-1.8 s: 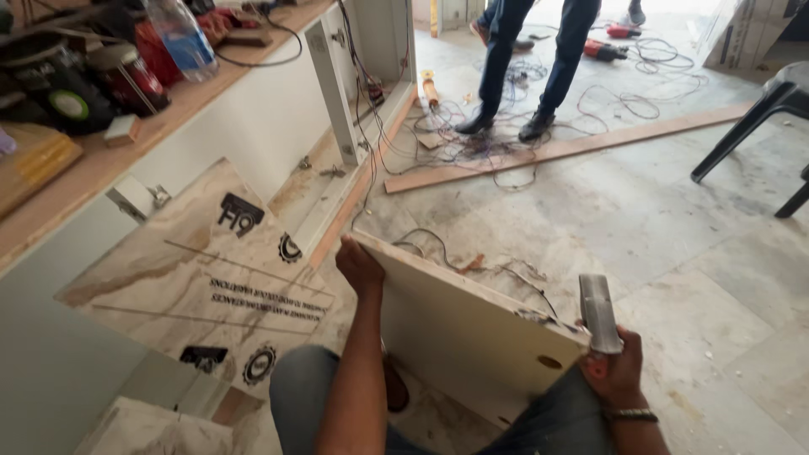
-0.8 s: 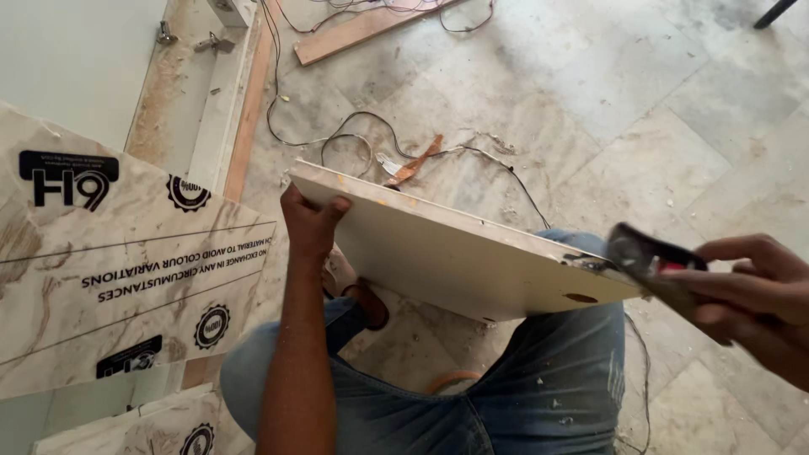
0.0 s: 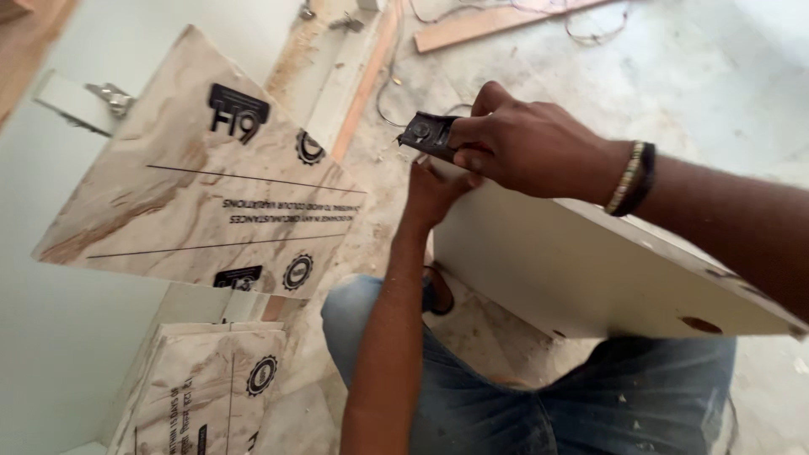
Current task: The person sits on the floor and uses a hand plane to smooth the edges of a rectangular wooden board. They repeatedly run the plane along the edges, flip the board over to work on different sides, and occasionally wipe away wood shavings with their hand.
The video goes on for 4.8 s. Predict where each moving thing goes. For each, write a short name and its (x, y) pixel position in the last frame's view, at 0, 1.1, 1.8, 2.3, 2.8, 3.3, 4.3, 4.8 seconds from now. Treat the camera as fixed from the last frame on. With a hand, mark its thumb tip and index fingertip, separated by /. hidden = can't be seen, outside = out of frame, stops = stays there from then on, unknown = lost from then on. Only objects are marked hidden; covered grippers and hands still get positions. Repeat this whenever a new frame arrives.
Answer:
white rectangular wooden board: (582, 268) (578, 257) (547, 244) (545, 240) (548, 252) (552, 255) (547, 244) (551, 260)
black and red hand plane: (445, 139) (575, 177) (799, 328) (759, 295) (639, 227) (599, 204) (789, 329) (610, 220)
left hand: (480, 176)/(461, 152) (497, 173)/(475, 151) (415, 136)/(432, 157) (427, 125)/(442, 152) (432, 127)/(449, 152) (430, 131)/(445, 156) (427, 127)/(447, 153) (432, 132)/(450, 157)
right hand: (460, 161)/(462, 142) (596, 212)/(581, 186) (796, 352)/(769, 315) (774, 343)/(743, 303) (670, 268)/(648, 240) (629, 244)/(606, 219) (785, 369)/(758, 325) (639, 259)/(618, 235)

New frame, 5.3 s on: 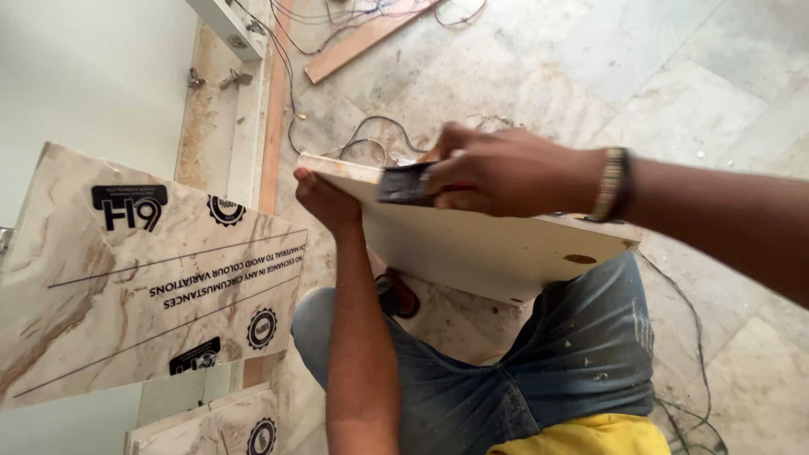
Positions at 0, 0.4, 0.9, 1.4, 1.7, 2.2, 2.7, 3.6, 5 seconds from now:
white rectangular wooden board: (461, 240) (457, 233) (452, 228) (464, 226) (438, 213) (433, 210) (431, 212) (438, 211) (439, 212)
black and red hand plane: (423, 185) (687, 233) (569, 100) (618, 212) (620, 219) (602, 226) (599, 227) (601, 222) (601, 220)
left hand: (299, 168)/(328, 180) (292, 173)/(324, 190) (284, 173)/(309, 188) (422, 191)/(384, 161) (614, 266)/(643, 213) (606, 250)/(643, 217) (602, 256)/(646, 213) (605, 268)/(635, 221) (629, 235)/(628, 227)
right hand: (461, 209)/(443, 193) (692, 250)/(663, 221) (610, 108)/(559, 100) (651, 219)/(587, 203) (644, 231)/(594, 207) (628, 242)/(577, 227) (617, 247)/(578, 234) (627, 237)/(574, 216) (624, 236)/(573, 225)

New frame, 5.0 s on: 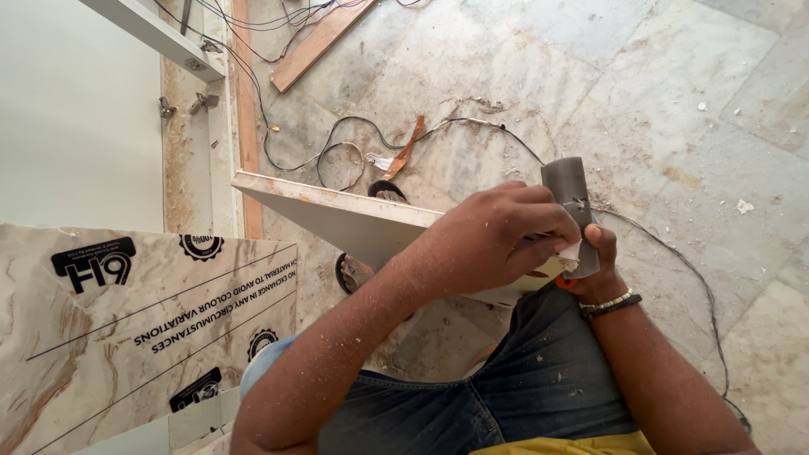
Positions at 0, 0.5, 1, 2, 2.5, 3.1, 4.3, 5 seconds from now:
white rectangular wooden board: (392, 234) (389, 238) (390, 238) (390, 227) (434, 238) (438, 223) (449, 223) (454, 220)
black and red hand plane: (571, 210) (569, 216) (575, 214) (671, 164) (670, 172) (660, 166) (659, 197) (666, 194)
left hand: (567, 250)/(567, 240) (559, 242)/(550, 238) (556, 229)/(549, 222) (478, 134)/(489, 144) (262, 127)/(297, 122) (379, 246)/(370, 233) (356, 168)/(349, 176) (357, 178)/(354, 178)
right hand: (595, 226)/(545, 218) (592, 230)/(541, 215) (596, 227)/(540, 207) (733, 203)/(608, 174) (724, 201)/(609, 174) (718, 175)/(610, 149) (671, 163)/(629, 161) (678, 158)/(636, 160)

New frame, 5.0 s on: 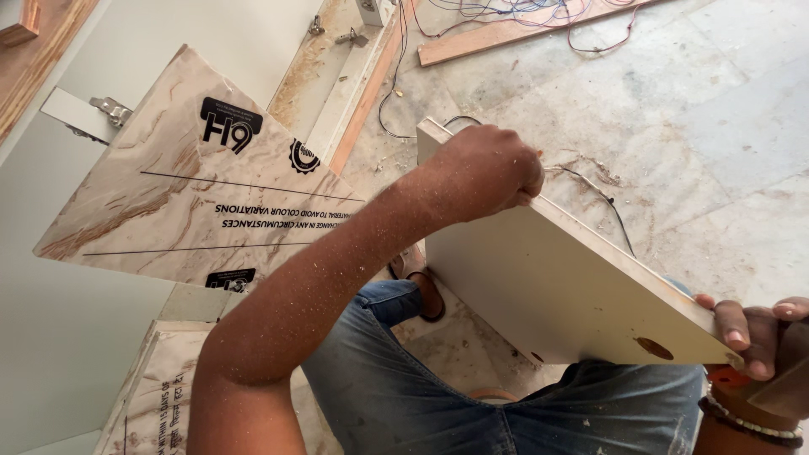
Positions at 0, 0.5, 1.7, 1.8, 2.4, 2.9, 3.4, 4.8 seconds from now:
white rectangular wooden board: (550, 276) (541, 278) (549, 278) (548, 277) (545, 280) (543, 284) (547, 282) (533, 261)
black and red hand plane: (786, 377) (793, 368) (779, 371) (778, 371) (775, 374) (774, 380) (782, 381) (777, 353)
left hand: (527, 196)/(523, 194) (527, 189)/(514, 191) (454, 126)/(454, 148) (486, 144)/(474, 161) (506, 188)/(500, 182) (515, 150)/(499, 148) (515, 150)/(505, 151) (535, 104)/(514, 135)
right hand: outside/(775, 331) outside/(762, 325) (804, 353)/(774, 326) (803, 361)/(777, 333) (797, 368)/(771, 337) (799, 359)/(765, 331) (806, 361)/(772, 334) (799, 335)/(766, 311)

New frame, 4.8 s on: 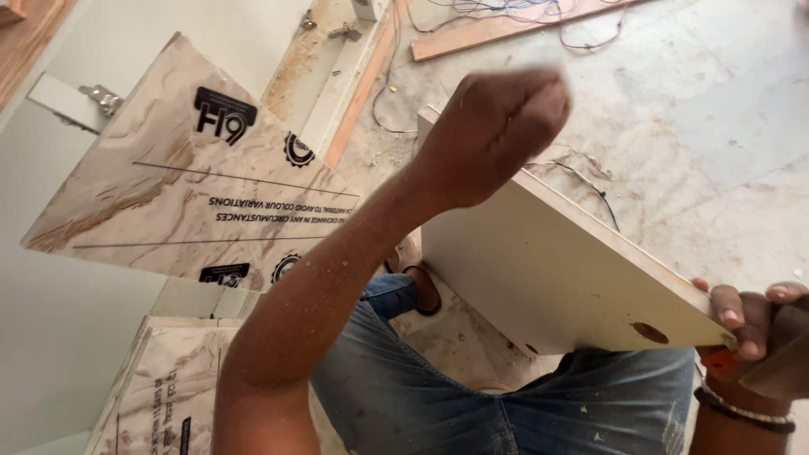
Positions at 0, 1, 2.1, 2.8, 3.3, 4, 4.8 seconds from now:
white rectangular wooden board: (544, 265) (554, 271) (550, 285) (553, 282) stops
black and red hand plane: (784, 356) (780, 399) (799, 358) (798, 362) (798, 361) (795, 359) (790, 354)
left hand: (553, 105)/(532, 135) (468, 99)/(463, 103) (493, 124)/(486, 129) (459, 102)/(447, 117) (486, 156)/(482, 155) (484, 155)/(479, 148) (484, 174)/(478, 166)
right hand: (805, 339)/(772, 316) (799, 369)/(780, 337) outside/(767, 320) outside/(773, 326) outside/(767, 325) outside/(772, 326) outside/(763, 318)

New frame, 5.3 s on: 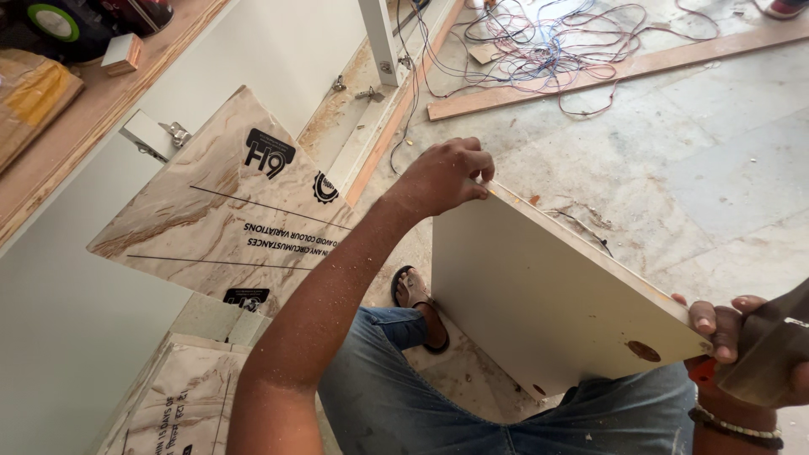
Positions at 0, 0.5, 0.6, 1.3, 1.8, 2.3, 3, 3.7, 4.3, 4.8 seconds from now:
white rectangular wooden board: (541, 288) (541, 290) (540, 291) (542, 288) (545, 282) (537, 276) (531, 279) (519, 283) stops
black and red hand plane: (766, 348) (777, 337) (777, 337) (781, 337) (783, 335) outside (736, 330) (611, 271) (614, 270) (583, 257)
left hand: (484, 196)/(479, 182) (488, 194)/(481, 180) (488, 194)/(479, 180) (473, 149)/(459, 163) (467, 152)/(448, 150) (427, 146)/(442, 161) (413, 154)/(436, 173) (390, 163)/(408, 163) (400, 160)/(428, 173) (397, 160)/(424, 162)
right hand: outside/(738, 316) outside/(737, 314) outside/(737, 314) outside/(736, 313) outside/(738, 313) outside/(784, 284) (738, 381)/(730, 329) (638, 318)/(622, 296) (651, 315)/(639, 296) (610, 291)/(603, 283)

